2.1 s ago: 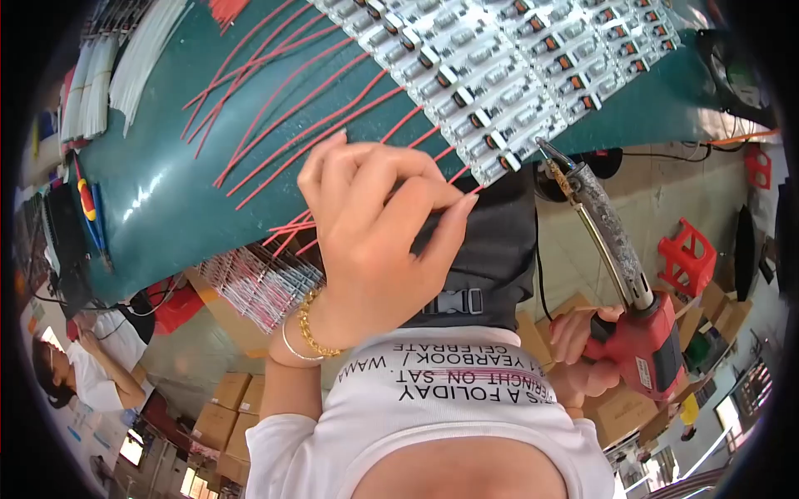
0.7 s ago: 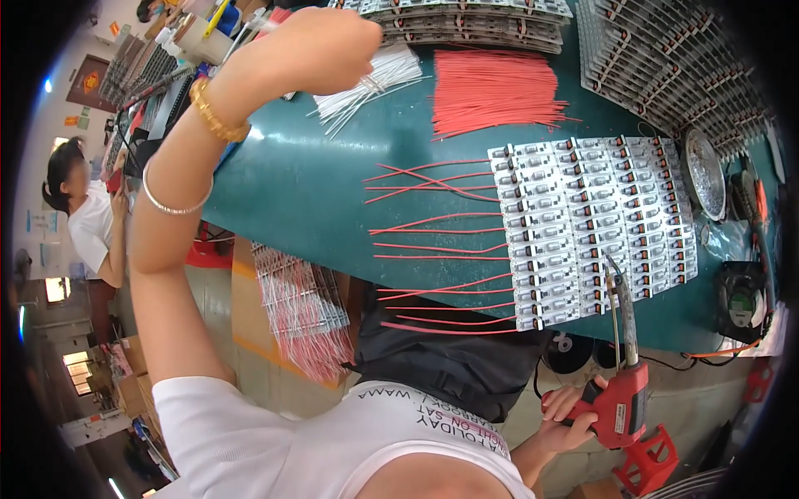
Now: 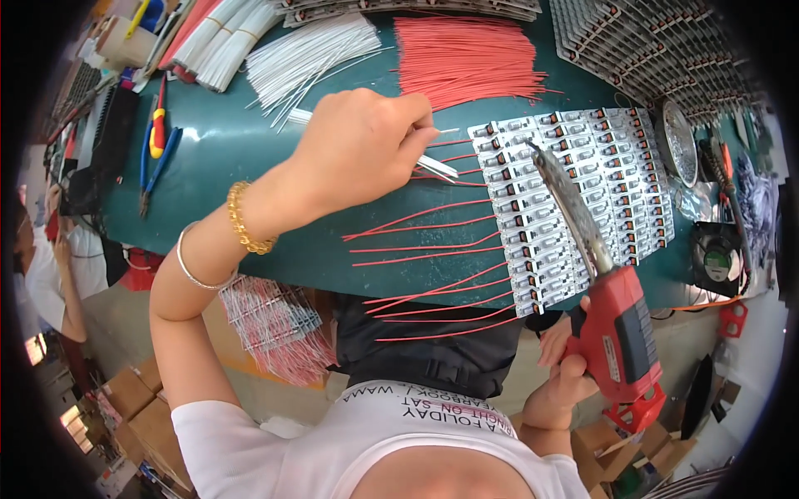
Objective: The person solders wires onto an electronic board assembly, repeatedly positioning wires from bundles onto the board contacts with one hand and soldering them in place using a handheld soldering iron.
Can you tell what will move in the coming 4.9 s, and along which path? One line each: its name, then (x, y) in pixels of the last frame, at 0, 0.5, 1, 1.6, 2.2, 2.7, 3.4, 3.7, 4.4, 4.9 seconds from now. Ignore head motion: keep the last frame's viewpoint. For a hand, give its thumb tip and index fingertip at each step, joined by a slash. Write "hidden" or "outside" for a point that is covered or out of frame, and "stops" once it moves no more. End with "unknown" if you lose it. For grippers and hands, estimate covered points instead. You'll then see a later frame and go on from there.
red soldering gun: (612, 306) (612, 244) (632, 257) (631, 278) (621, 276) (617, 293) (608, 287) (604, 283) (625, 308) (601, 306)
bunch of white wires: (368, 143) (404, 151) (406, 151) (407, 155) (410, 159) (408, 160) (410, 169) (410, 167) (414, 175) (413, 177)
left hand: (425, 132)/(412, 128) (445, 138)/(430, 138) (445, 137)/(430, 137) (448, 146)/(443, 141) (449, 152)/(439, 150) (450, 151)/(439, 148) (448, 166)/(442, 162) (448, 164)/(442, 161) (457, 174)/(452, 170) unknown
right hand: (574, 369)/(580, 304) (594, 314)/(587, 263) (595, 325)/(598, 276) (592, 357)/(594, 283) (587, 340)/(584, 289) (585, 359)/(589, 292) (582, 352)/(579, 299) (580, 349)/(572, 305) (592, 379)/(590, 305) (575, 366)/(570, 319)

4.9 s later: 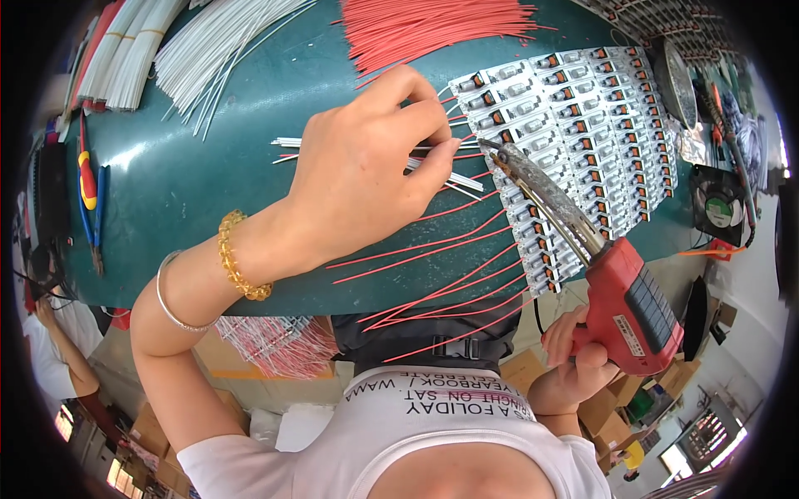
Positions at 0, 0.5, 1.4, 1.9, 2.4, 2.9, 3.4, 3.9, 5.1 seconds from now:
red soldering gun: (621, 281) (634, 291) (634, 306) (624, 310) (620, 312) (625, 314) (625, 319) (611, 326) (610, 342)
bunch of white wires: (384, 156) (384, 158) (394, 175) (406, 180) (404, 186) (393, 185) (405, 189) (405, 207) (413, 223)
right hand: (602, 356)/(585, 290) (608, 368)/(590, 280) (610, 378)/(586, 302) (602, 385)/(587, 296) (602, 387)/(583, 306) (597, 388)/(581, 311) (598, 390)/(584, 309) (590, 395)/(573, 322) (592, 409)/(577, 327)

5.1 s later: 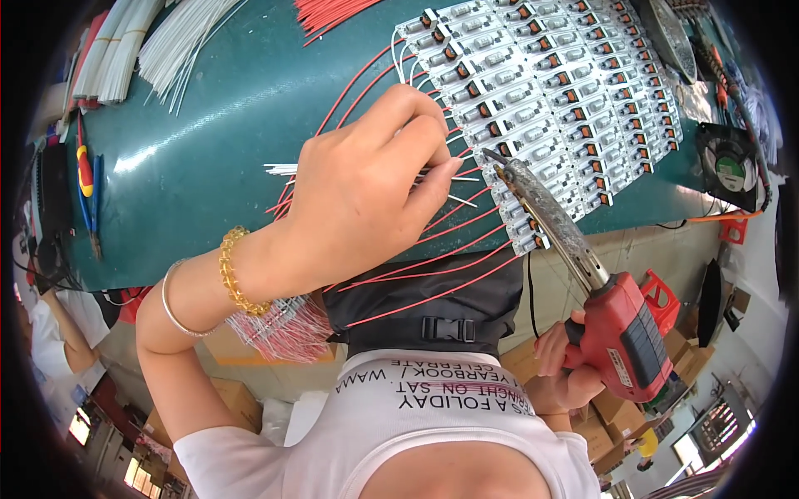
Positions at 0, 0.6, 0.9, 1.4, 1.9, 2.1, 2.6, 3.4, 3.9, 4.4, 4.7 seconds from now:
red soldering gun: (617, 312) (625, 318) (625, 315) (614, 325) (618, 322) (621, 321) (641, 345) (611, 346) (608, 343) (604, 336) (611, 316)
bunch of white wires: (372, 172) (368, 175) (375, 174) (376, 195) (375, 193) (381, 192) (323, 147) (362, 143) (358, 145) (356, 142) (324, 149)
left hand: (432, 164)/(423, 161) (432, 164)/(422, 164) (431, 173)/(434, 159) (441, 185)/(433, 178) (444, 182)/(437, 177) (442, 189)/(440, 181) (241, 175)/(231, 174) (452, 205)/(451, 205) (450, 206)/(451, 206) (447, 204)/(446, 206) (442, 205)/(445, 207)
right hand: (595, 392)/(578, 295) (593, 391)/(583, 299) (588, 389)/(586, 292) (593, 398)/(578, 314) (591, 390)/(581, 309) (595, 391)/(585, 300) (609, 406)/(601, 316) (589, 412)/(574, 336) (581, 411)/(572, 343) (576, 397)/(565, 327) (589, 383)/(576, 302)

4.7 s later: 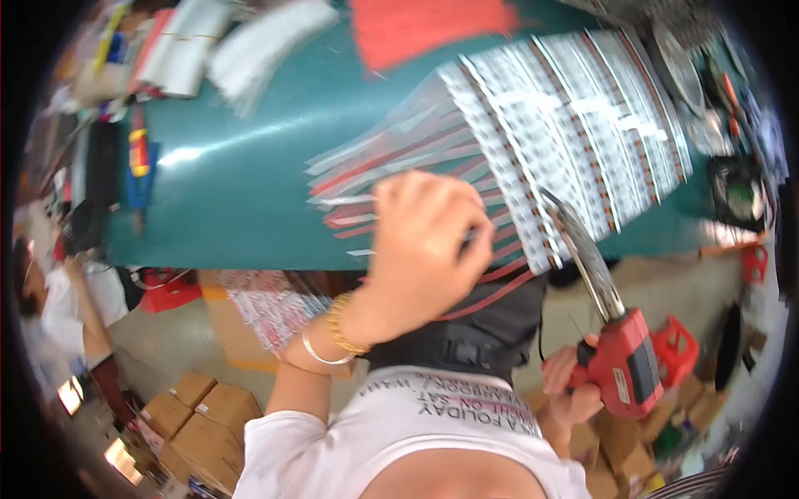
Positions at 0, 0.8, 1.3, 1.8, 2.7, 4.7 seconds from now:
red soldering gun: (622, 343) (639, 325) (644, 325) (647, 335) (611, 374) (616, 387)
bunch of white wires: hidden (261, 35) (218, 54) (250, 94) (436, 257) (440, 268)
left hand: (476, 227)/(478, 227) (284, 39)/(279, 40) (257, 29)/(249, 36) (311, 82)/(303, 85) (485, 245)/(483, 246) (489, 256)/(490, 254)
right hand: (596, 405)/(591, 331) (613, 371)/(609, 316) (615, 373)/(612, 314) (616, 381)/(611, 319) (587, 426)/(576, 366) (585, 443)/(590, 367)

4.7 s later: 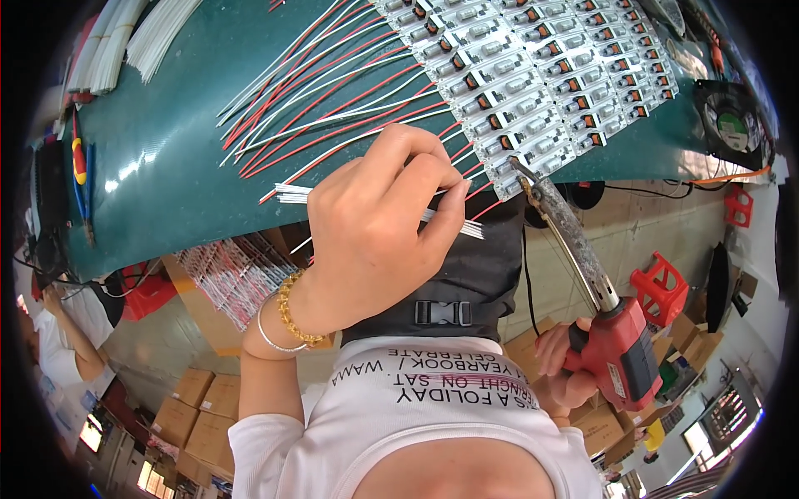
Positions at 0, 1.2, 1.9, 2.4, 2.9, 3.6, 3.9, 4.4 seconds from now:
red soldering gun: (619, 331) (602, 336) (632, 336) hidden hidden (762, 255) (749, 260) (720, 174)
bunch of white wires: (381, 208) (397, 217) (407, 216) (166, 23) hidden hidden hidden hidden
left hand: (440, 185)/(440, 181) (459, 194)/(448, 196) (452, 210)/(447, 213) (160, 39)/(160, 48) outside outside outside outside
right hand: (590, 399)/(585, 308) (551, 376)/(566, 327) (600, 387)/(602, 297) (771, 280)/(762, 275) unknown

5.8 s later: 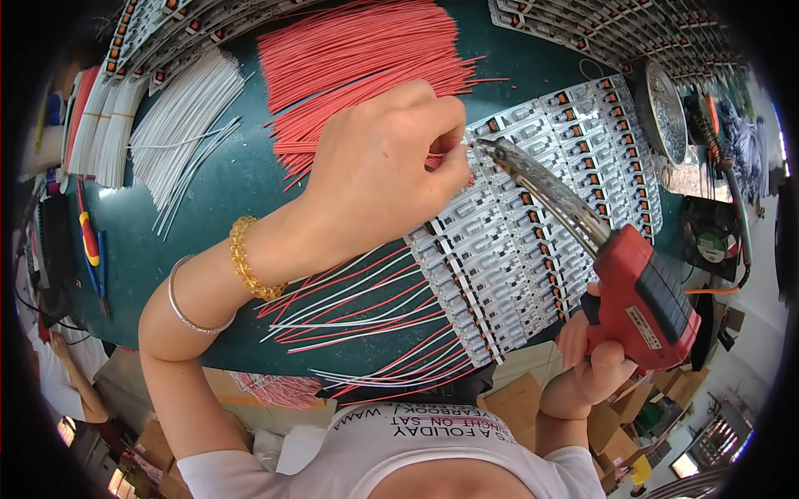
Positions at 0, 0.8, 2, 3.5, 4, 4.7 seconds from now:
red soldering gun: (630, 268) (638, 290) (632, 307) (625, 312) (610, 308) (627, 341)
bunch of red wires: (381, 160) (381, 158) (385, 174) (391, 189) (391, 188) (410, 211)
left hand: (447, 151)/(437, 146) (453, 149)/(440, 143) (457, 167)/(447, 160) (479, 190)/(466, 181) (473, 185)/(468, 176) (478, 203)/(468, 200)
right hand: (616, 352)/(598, 282) (601, 378)/(605, 292) (612, 385)/(599, 294) (608, 383)/(589, 303) (572, 374)/(579, 324) (597, 411)/(591, 330)

